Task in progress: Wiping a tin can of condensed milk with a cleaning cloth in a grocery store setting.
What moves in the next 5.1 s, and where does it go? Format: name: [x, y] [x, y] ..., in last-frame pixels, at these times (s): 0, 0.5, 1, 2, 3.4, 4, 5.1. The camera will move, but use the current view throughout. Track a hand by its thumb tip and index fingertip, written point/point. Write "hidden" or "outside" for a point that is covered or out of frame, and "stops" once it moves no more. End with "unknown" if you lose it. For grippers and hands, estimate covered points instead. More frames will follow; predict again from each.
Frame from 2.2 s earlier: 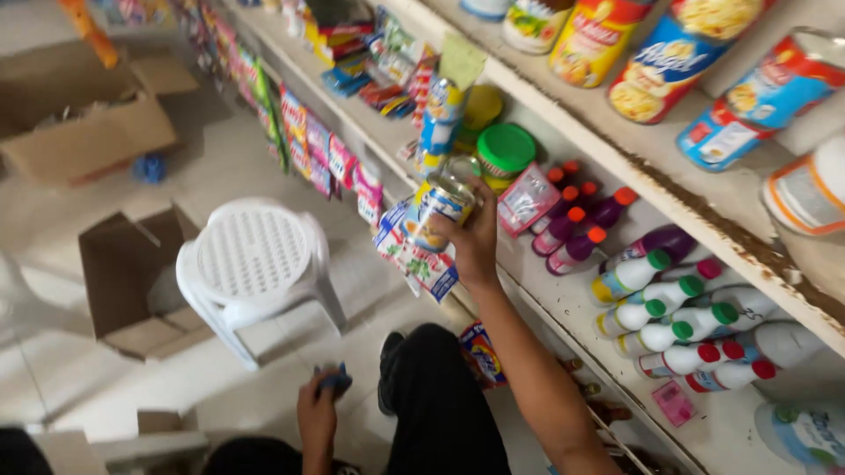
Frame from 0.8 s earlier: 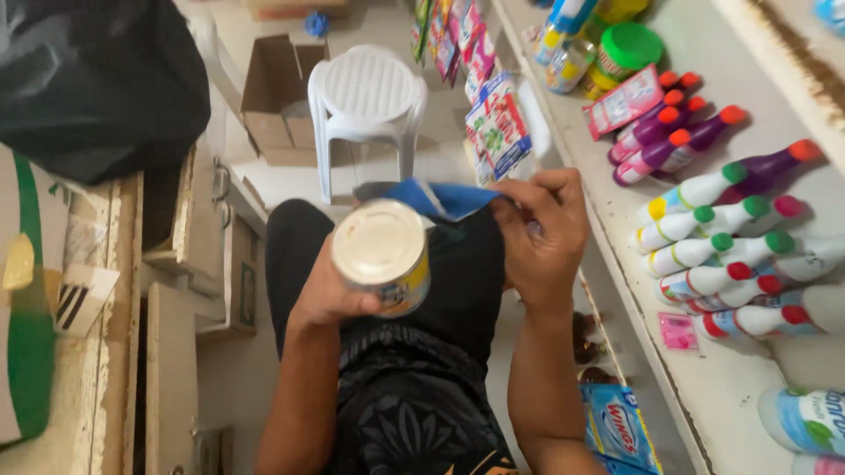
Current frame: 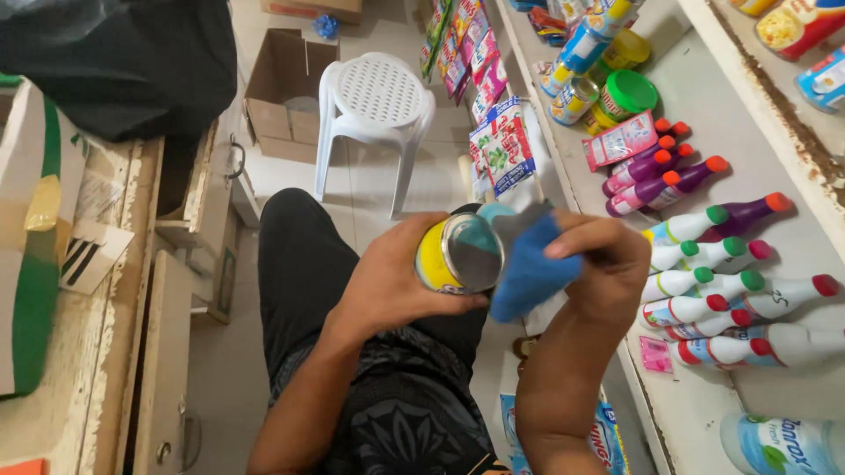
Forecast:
yellow and blue condensed milk can: [458, 255] hidden hidden hidden [451, 229] [470, 248] [466, 267]
blue and grey cleaning cloth: [531, 261] [440, 252] [439, 280] [462, 272] [483, 284] [495, 274] [521, 278]
left hand: [480, 308]/[454, 224] [459, 304]/[438, 241] [474, 308]/[465, 247] [479, 282]/[472, 250] [491, 262]/[451, 202] [489, 282]/[462, 221] [454, 271]/[457, 202]
right hand: [554, 263]/[559, 254] [431, 291]/[448, 231] [453, 313]/[454, 250] [470, 264]/[469, 219] [494, 283]/[499, 227] [475, 291]/[524, 237] [509, 290]/[514, 239]

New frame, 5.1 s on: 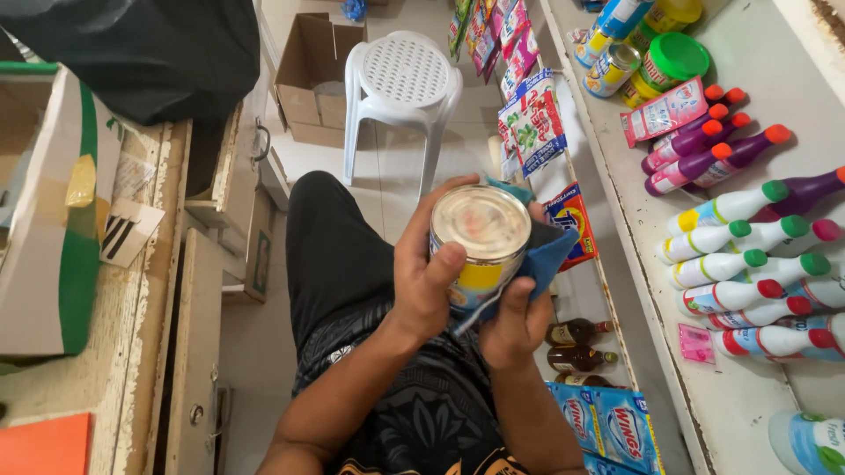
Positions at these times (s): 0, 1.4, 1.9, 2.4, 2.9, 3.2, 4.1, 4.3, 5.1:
yellow and blue condensed milk can: [478, 244] [472, 239] [481, 247] [474, 243] [481, 250] [492, 258] stops
blue and grey cleaning cloth: [539, 257] [525, 266] [548, 228] [540, 254] [544, 249] [566, 229] [561, 236] stops
left hand: [464, 247]/[471, 176] [484, 240]/[472, 177] [497, 254]/[477, 188] [490, 258]/[471, 184] [500, 269]/[486, 194] [514, 274]/[497, 199] stops
right hand: [525, 270]/[533, 216] [508, 290]/[522, 225] [547, 273]/[523, 219] [522, 295]/[511, 226] [542, 306]/[529, 223] [584, 297]/[568, 212] [569, 305]/[537, 228] stops

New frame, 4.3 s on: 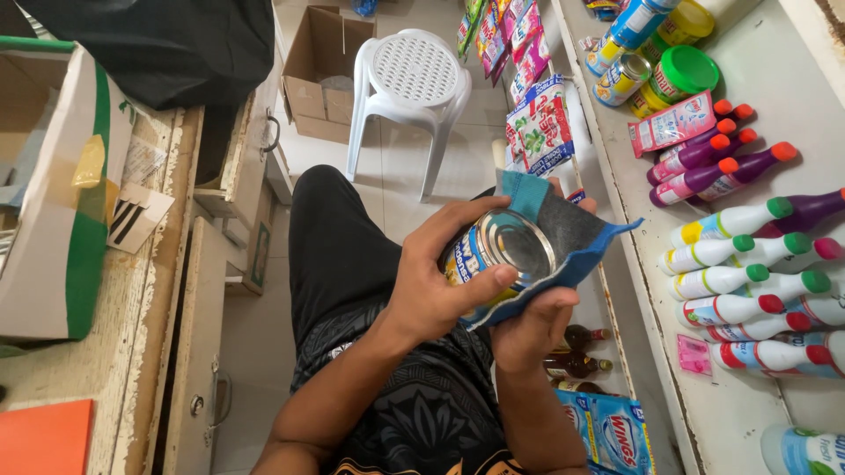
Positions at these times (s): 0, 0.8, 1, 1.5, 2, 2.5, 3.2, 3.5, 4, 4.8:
yellow and blue condensed milk can: [499, 257] [501, 255] [500, 252] [500, 253] [497, 252] [492, 250] [468, 239] [495, 263] stops
blue and grey cleaning cloth: [568, 240] [570, 240] [569, 240] [568, 240] [563, 241] [545, 263] [528, 250] [553, 243] [556, 257] [548, 261]
left hand: [517, 277]/[507, 204] [520, 278]/[507, 203] [521, 273]/[507, 202] [520, 274]/[505, 201] [518, 272]/[504, 200] [512, 275]/[495, 200] [444, 238]/[460, 174] [479, 261]/[493, 195] [498, 272]/[498, 196] [509, 270]/[499, 200]
right hand: [574, 306]/[544, 232] [579, 305]/[546, 234] [579, 302]/[545, 236] [569, 263]/[538, 230] [562, 273]/[538, 231] [547, 308]/[543, 232] [505, 286]/[505, 226] [518, 290]/[510, 241] [567, 302]/[522, 238] [552, 287]/[541, 231]

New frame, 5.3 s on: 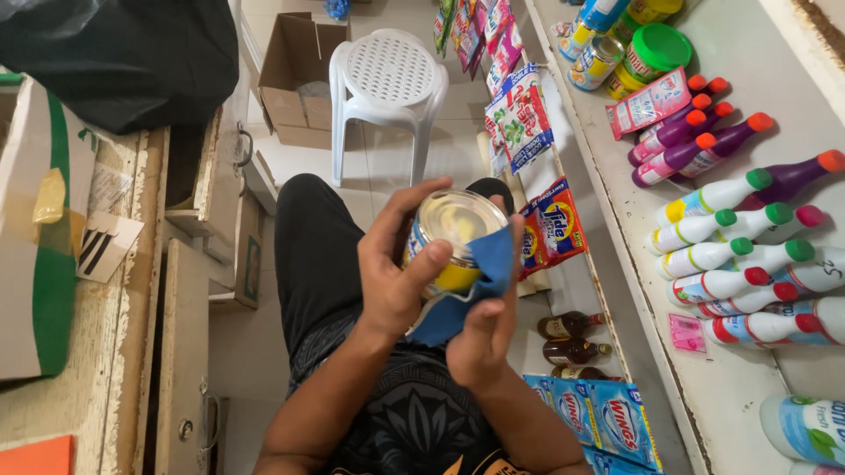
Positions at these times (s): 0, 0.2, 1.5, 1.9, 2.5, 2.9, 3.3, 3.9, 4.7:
blue and grey cleaning cloth: [479, 277] [486, 271] [495, 255] [495, 255] [480, 250] stops
right hand: [503, 297]/[522, 216] [513, 289]/[526, 208] [525, 272]/[536, 192] [521, 274]/[534, 195] [504, 268]/[522, 190] [503, 267]/[519, 189] [502, 265]/[521, 190] [509, 270]/[518, 191] [508, 272]/[518, 191]

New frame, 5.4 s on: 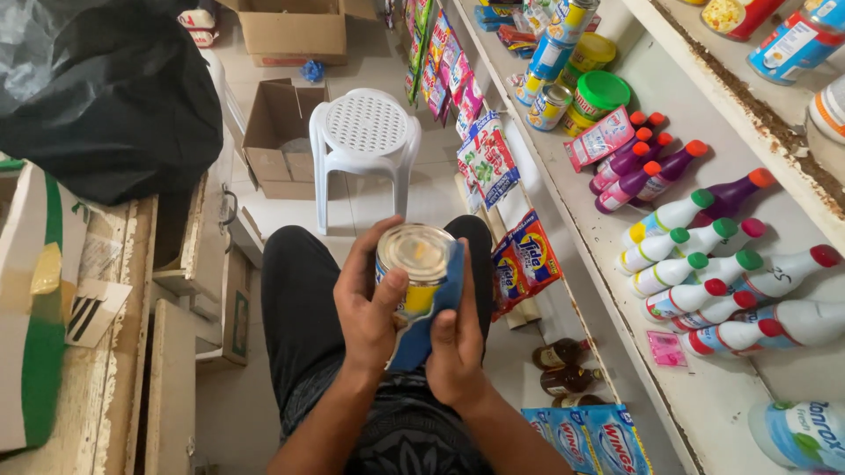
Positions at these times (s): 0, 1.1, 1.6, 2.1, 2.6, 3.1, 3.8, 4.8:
yellow and blue condensed milk can: [415, 269] [421, 270] [430, 284] [433, 287] [403, 270] [401, 270] [402, 273] [427, 289]
blue and grey cleaning cloth: [438, 314] [445, 302] [461, 296] [460, 289] [431, 303] [431, 313] [430, 315] [463, 288]
left hand: [406, 275]/[399, 224] [416, 275]/[415, 226] [419, 276]/[425, 231] [424, 283]/[432, 239] [392, 271]/[398, 224] [375, 278]/[384, 223] [383, 284]/[387, 225] [401, 280]/[424, 224]
right hand: [449, 311]/[463, 247] [459, 296]/[460, 232] [471, 296]/[479, 225] [485, 301]/[484, 227] [425, 316]/[450, 250] [422, 328]/[453, 255] [418, 334]/[452, 260] [495, 294]/[473, 223]

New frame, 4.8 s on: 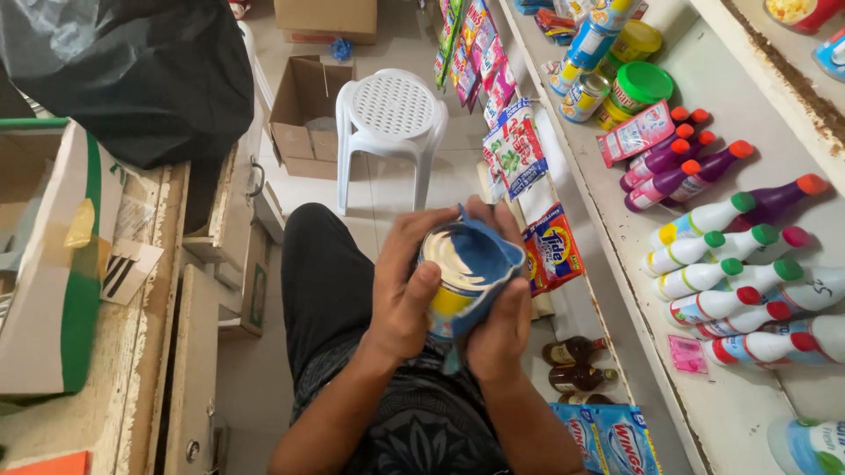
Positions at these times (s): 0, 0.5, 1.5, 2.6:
yellow and blue condensed milk can: [457, 273] [456, 259] [441, 262] [201, 246]
blue and grey cleaning cloth: [491, 274] [492, 263] [492, 262] [395, 302]
left hand: [432, 261]/[457, 207] [507, 299]/[444, 204] [481, 299]/[433, 204] [289, 250]/[122, 205]
right hand: [525, 283]/[504, 210] [529, 274]/[512, 204] [498, 263]/[462, 220] [463, 302]/[431, 286]

